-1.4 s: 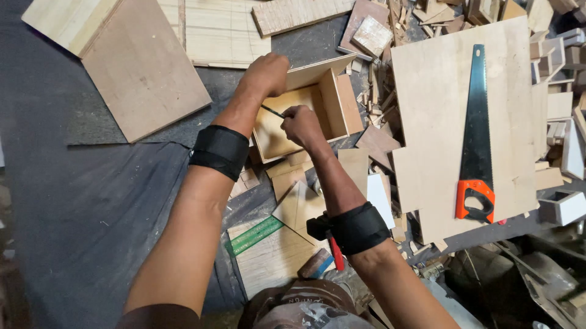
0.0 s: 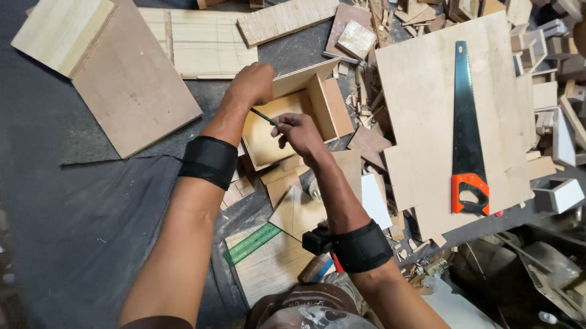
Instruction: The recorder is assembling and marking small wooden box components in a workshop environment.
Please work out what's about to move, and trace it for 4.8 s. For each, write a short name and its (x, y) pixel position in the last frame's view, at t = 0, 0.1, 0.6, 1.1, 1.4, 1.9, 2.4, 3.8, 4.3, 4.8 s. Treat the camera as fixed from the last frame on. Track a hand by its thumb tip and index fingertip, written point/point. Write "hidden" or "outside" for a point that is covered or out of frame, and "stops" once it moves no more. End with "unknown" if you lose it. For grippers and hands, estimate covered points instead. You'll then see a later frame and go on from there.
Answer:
dark pen: (267, 120) (282, 117) (329, 104) (333, 91) (333, 91) (333, 89) (332, 89) (294, 106) (256, 115) (257, 111)
left hand: (263, 87)/(269, 82) (263, 88)/(268, 81) (262, 90)/(267, 83) (262, 88)/(268, 81) (262, 88)/(268, 82) (261, 87)/(269, 81) (261, 86)/(267, 81) (255, 89)/(258, 82) stops
right hand: (278, 126)/(272, 126) (295, 127)/(289, 124) (335, 114)/(335, 101) (343, 100)/(344, 97) (343, 98)/(342, 96) (344, 97)/(346, 94) (343, 96)/(344, 93) (308, 118)/(308, 112) (260, 120)/(258, 111) (256, 113)/(253, 106)

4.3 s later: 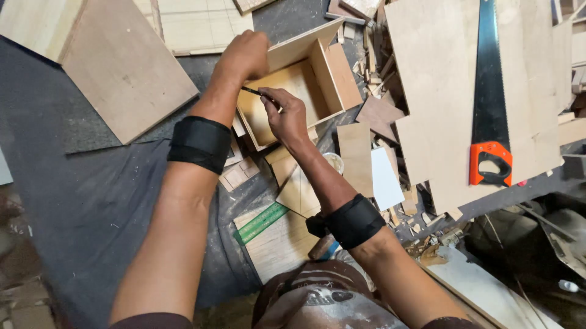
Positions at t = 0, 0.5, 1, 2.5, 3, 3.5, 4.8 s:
dark pen: (259, 93) (261, 88) (260, 86) (380, 194) (384, 244) (360, 292) (370, 249)
pale rectangular plywood panel: (291, 50) (291, 50) (292, 50) (267, 29) (248, 140) (257, 243) (255, 175)
left hand: (257, 60)/(260, 50) (257, 64)/(263, 54) (259, 65)/(263, 53) (243, 44)/(243, 36) (217, 160)/(223, 150) (241, 267)/(243, 253) (222, 196)/(228, 184)
right hand: (264, 98)/(261, 88) (260, 91)/(256, 83) (262, 90)/(258, 81) (389, 204)/(391, 196) (385, 246)/(385, 241) (365, 293)/(355, 282) (374, 247)/(363, 239)

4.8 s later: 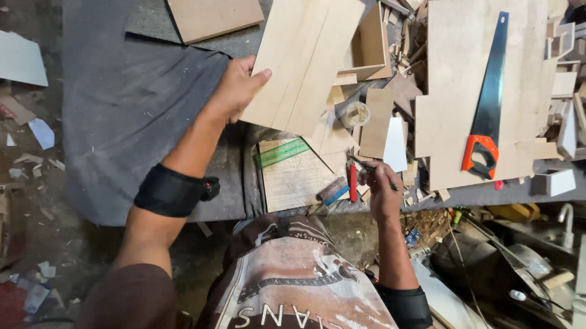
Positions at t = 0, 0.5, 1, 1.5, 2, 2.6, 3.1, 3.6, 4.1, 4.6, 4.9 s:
dark pen: (374, 172) (385, 136) (406, 101) (427, 83) (416, 73) stops
pale rectangular plywood panel: (302, 60) (316, 41) outside outside outside outside outside outside stops
left hand: (270, 71)/(276, 67) (280, 49)/(287, 49) outside outside outside outside outside outside stops
right hand: (377, 168)/(368, 164) (400, 134)/(382, 130) (410, 93)/(399, 88) (428, 75)/(420, 73) (415, 67)/(409, 65) (415, 66)/(408, 64) (414, 70)/(407, 67) stops

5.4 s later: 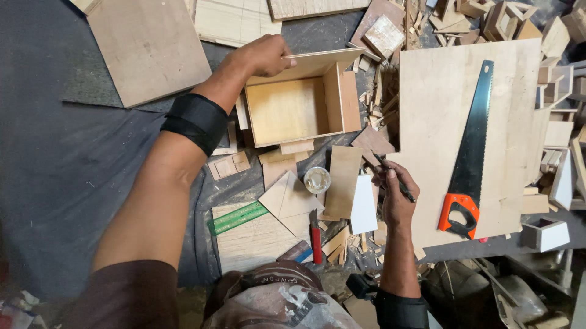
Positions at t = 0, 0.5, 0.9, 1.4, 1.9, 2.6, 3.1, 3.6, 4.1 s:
dark pen: (394, 176) (392, 178) (391, 178) (309, 131) (250, 118) (252, 119) (252, 118) (252, 119) (257, 111)
left hand: (295, 63)/(289, 59) (295, 64)/(287, 61) (295, 66)/(287, 63) (296, 69)/(289, 62) (294, 72)/(287, 67) stops
right hand: (390, 172)/(386, 163) (389, 173)/(384, 165) (391, 173)/(385, 164) (300, 126)/(300, 120) (243, 107)/(240, 91) (243, 108)/(240, 90) (244, 109)/(241, 92) (244, 109)/(241, 91) (249, 107)/(246, 88)

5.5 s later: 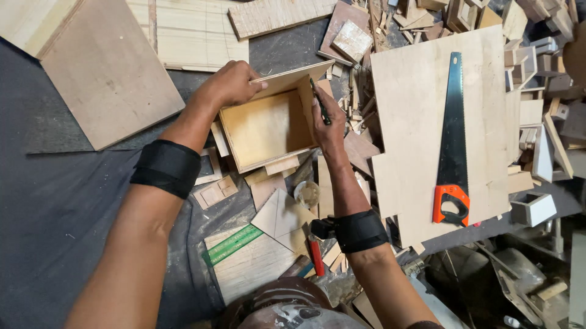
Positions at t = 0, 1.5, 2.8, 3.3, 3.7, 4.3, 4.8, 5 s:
dark pen: (320, 101) (423, 278) (244, 225) (257, 217) (249, 239) (238, 270) hidden hidden
pale rectangular plywood panel: (279, 82) (241, 71) (179, 277) (192, 279) (218, 251) (238, 248) stops
green ruler: (233, 244) (233, 244) (222, 237) (228, 212) (289, 230) (221, 268) (215, 270) (216, 270)
left hand: (266, 85)/(249, 95) (192, 74)/(182, 92) (147, 314)/(160, 312) (161, 311)/(172, 312) (193, 283)/(202, 281) (207, 274)/(195, 262) (224, 273)/(206, 251) (225, 273)/(208, 248)
right hand: (314, 100)/(315, 87) (417, 275)/(424, 259) (248, 236)/(245, 222) (253, 220)/(254, 217) (282, 243)/(280, 239) (233, 274)/(239, 259) (229, 308)/(231, 274) (229, 314)/(231, 277)

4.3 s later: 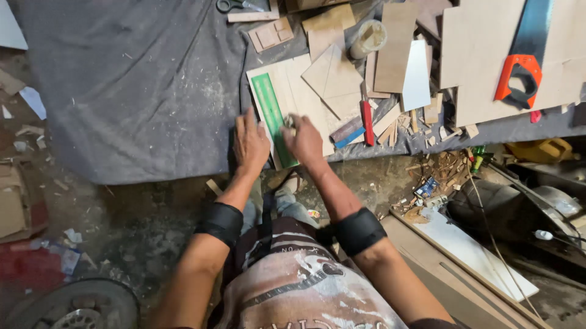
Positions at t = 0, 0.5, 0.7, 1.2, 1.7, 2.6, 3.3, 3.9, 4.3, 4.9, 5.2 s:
dark pen: (289, 123) hidden hidden hidden (299, 149) (298, 177) (304, 167) (307, 165) stops
left hand: (258, 124)/(247, 109) (274, 128)/(260, 95) (274, 130)/(261, 96) (273, 131)/(262, 96) (273, 129)/(261, 93) (278, 127)/(271, 92) (279, 127)/(271, 90) (280, 127)/(271, 89) (280, 128)/(271, 93) (288, 173)/(277, 124) (288, 169)/(276, 123)
right hand: (284, 126)/(291, 113) (276, 165)/(283, 125) (276, 170)/(283, 127) (276, 172)/(282, 128) (290, 170)/(299, 139) (295, 179)/(297, 162) (298, 166)/(305, 157) stops

